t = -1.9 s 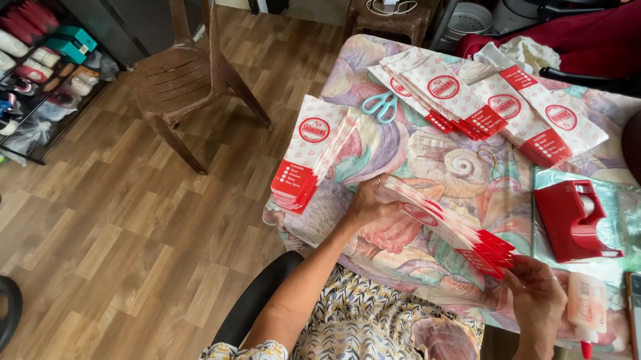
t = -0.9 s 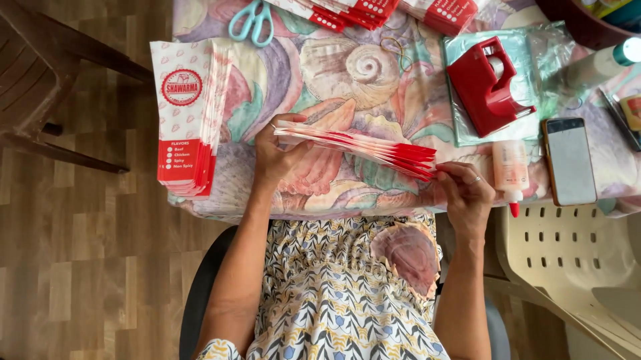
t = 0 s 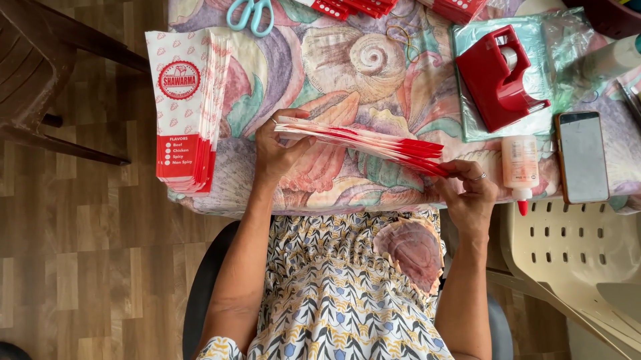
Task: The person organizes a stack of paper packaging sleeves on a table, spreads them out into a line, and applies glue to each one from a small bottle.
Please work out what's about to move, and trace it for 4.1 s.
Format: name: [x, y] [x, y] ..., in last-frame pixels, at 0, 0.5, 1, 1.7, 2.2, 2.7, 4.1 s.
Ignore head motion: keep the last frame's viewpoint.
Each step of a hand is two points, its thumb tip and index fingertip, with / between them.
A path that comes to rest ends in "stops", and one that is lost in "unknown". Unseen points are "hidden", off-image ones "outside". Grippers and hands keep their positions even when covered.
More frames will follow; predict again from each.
bunch of red and white paper sleeves: [361, 142] [358, 146] [357, 143] [360, 145] [360, 152] [360, 147] [344, 202]
left hand: [319, 140]/[308, 117] [320, 139]/[309, 116] [318, 140]/[309, 117] [311, 148]/[300, 124] [322, 150]/[307, 125] [325, 149]/[311, 128] [443, 247]/[417, 230]
right hand: [432, 175]/[443, 168] [421, 187]/[440, 163] [432, 173]/[442, 164] [408, 171]/[439, 135] [437, 178]/[442, 175] [443, 174]/[454, 155] [425, 241]/[464, 226]

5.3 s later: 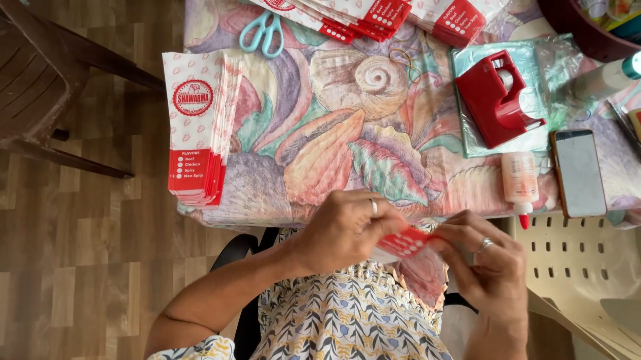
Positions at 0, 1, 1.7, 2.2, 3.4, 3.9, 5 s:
bunch of red and white paper sleeves: [386, 243] [355, 173] [370, 20] [356, 10] hidden hidden hidden
shawarma paper sleeve: hidden hidden hidden [308, 124] [370, 135] [369, 135] [380, 135]
shawarma paper sleeve: hidden hidden hidden [249, 118] [296, 125] stops
left hand: [400, 224]/[396, 227] [319, 170]/[301, 140] [235, 147]/[197, 126] [333, 157]/[293, 131] [365, 221]/[367, 201] [364, 215]/[362, 210] [319, 192]/[325, 173]
right hand: [429, 243]/[428, 240] [411, 190]/[420, 163] [419, 44]/[422, 24] [372, 32]/[373, 8] [368, 219]/[371, 206] [373, 211]/[376, 209] [371, 210]/[370, 190]

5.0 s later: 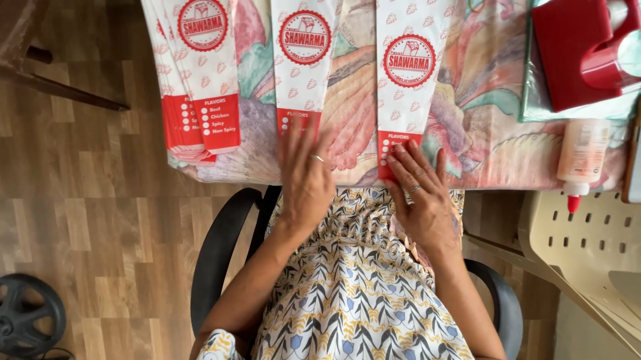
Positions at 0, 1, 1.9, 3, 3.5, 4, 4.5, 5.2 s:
thick stack of shawarma sleeves: [180, 68] [180, 68] [180, 68] [180, 68] [188, 66] [213, 81] [221, 88] [221, 88]
shawarma paper sleeve: [407, 82] [484, 85] stops
shawarma paper sleeve: [302, 62] [386, 83] [392, 83] [436, 87] stops
shawarma paper sleeve: [206, 50] [206, 50] [206, 50] [206, 50] [204, 52] [347, 83] [387, 79] [390, 82]
shawarma paper sleeve: hidden hidden hidden hidden hidden [244, 85] [258, 83] [258, 83]
left hand: [325, 152]/[334, 131] [381, 188]/[382, 175] [378, 176]/[378, 172] [419, 177]/[428, 165] [201, 108]/[178, 74] [340, 139]/[324, 102] [367, 169]/[373, 149] [381, 176]/[378, 172]
right hand: [386, 179]/[387, 156] [387, 185]/[387, 173] [386, 174]/[394, 171] [466, 177]/[480, 157] [474, 175]/[489, 159] [378, 178]/[372, 152] [377, 178]/[380, 145] [388, 175]/[394, 176]

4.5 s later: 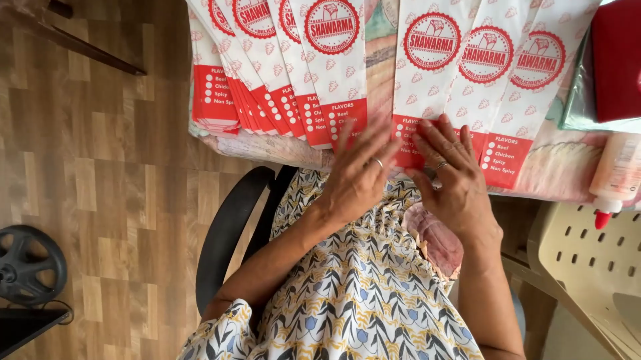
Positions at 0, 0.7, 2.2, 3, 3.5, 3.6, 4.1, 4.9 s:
thick stack of shawarma sleeves: [255, 55] [255, 55] [255, 55] [255, 55] [233, 55] [230, 52] [210, 39] [203, 58]
shawarma paper sleeve: [335, 51] [335, 51] [380, 64] stops
shawarma paper sleeve: [296, 54] [296, 54] [296, 54] [296, 54] [282, 46] [262, 44] [191, 33] [324, 59]
left hand: [393, 159]/[402, 139] [405, 168]/[403, 164] [376, 169]/[371, 155] [359, 156]/[366, 151] [337, 118]/[332, 90] [320, 118]/[312, 79] [238, 106]/[241, 72] [371, 139]/[364, 113]
right hand: [402, 170]/[411, 135] [415, 168]/[421, 170] [395, 170]/[396, 155] [379, 160]/[381, 156] [383, 164]/[379, 153] stops

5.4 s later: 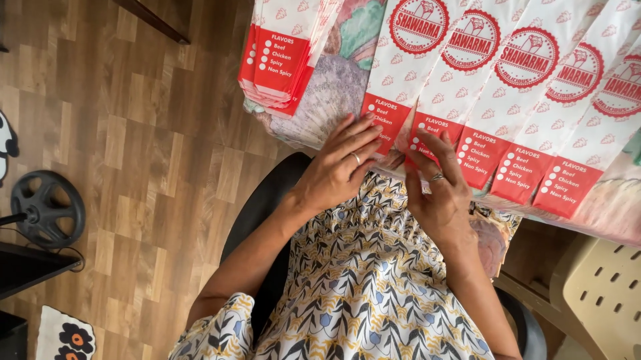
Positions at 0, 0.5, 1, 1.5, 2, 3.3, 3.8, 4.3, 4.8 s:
shawarma paper sleeve: [288, 17] [288, 17] [288, 17] [288, 17] outside [362, 44] [364, 45] [367, 44] [380, 43]
left hand: [375, 161]/[382, 147] [375, 162]/[378, 153] [379, 152]/[380, 143] [361, 143]/[377, 135] [284, 69]/[284, 67] [336, 153]/[343, 124] [329, 146]/[330, 137] [335, 134]/[331, 120] [341, 129]/[358, 119]
right hand: [413, 162]/[407, 150] [385, 162]/[391, 154] [386, 152]/[392, 156] [391, 157]/[391, 153] [392, 158]/[391, 154] [334, 149]/[336, 133] [340, 151]/[345, 146] [343, 142]/[347, 141] [382, 145]/[370, 120]

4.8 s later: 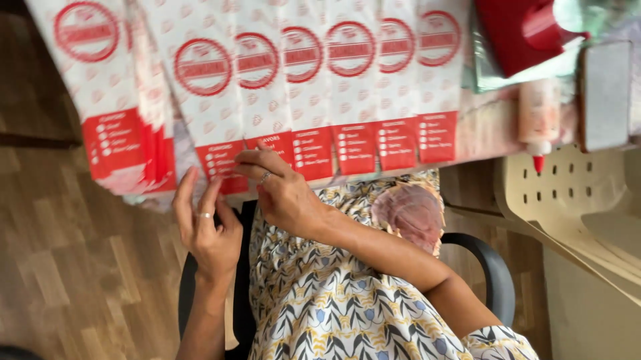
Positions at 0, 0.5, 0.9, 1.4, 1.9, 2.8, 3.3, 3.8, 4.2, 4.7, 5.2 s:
shawarma paper sleeve: [260, 87] [260, 87] [265, 64] [239, 68] [240, 83] stops
shawarma paper sleeve: [209, 93] [194, 100] stops
small glue bottle with red tip: [539, 115] [539, 115] [539, 115] [539, 115] [547, 116] [561, 117] [499, 156] [498, 157] [506, 158] [501, 160] [534, 161]
left hand: [211, 190]/[218, 175] [260, 160]/[262, 148] [334, 135]/[323, 104] [273, 152]/[265, 138] [269, 186]/[259, 167] [416, 143]/[421, 142] [412, 155]/[425, 140] [409, 153]/[424, 136] [424, 143]/[418, 143] [414, 141]/[420, 143] [408, 138]/[421, 128]
right hand: [260, 181]/[231, 169] [556, 116]/[555, 107] [387, 143]/[388, 135] [409, 132]/[410, 127] [448, 122]/[454, 117] [553, 124]/[570, 120] [486, 168]/[518, 157] [490, 169]/[518, 162] [500, 167]/[532, 166] [496, 170]/[526, 163] [527, 162]/[563, 154]

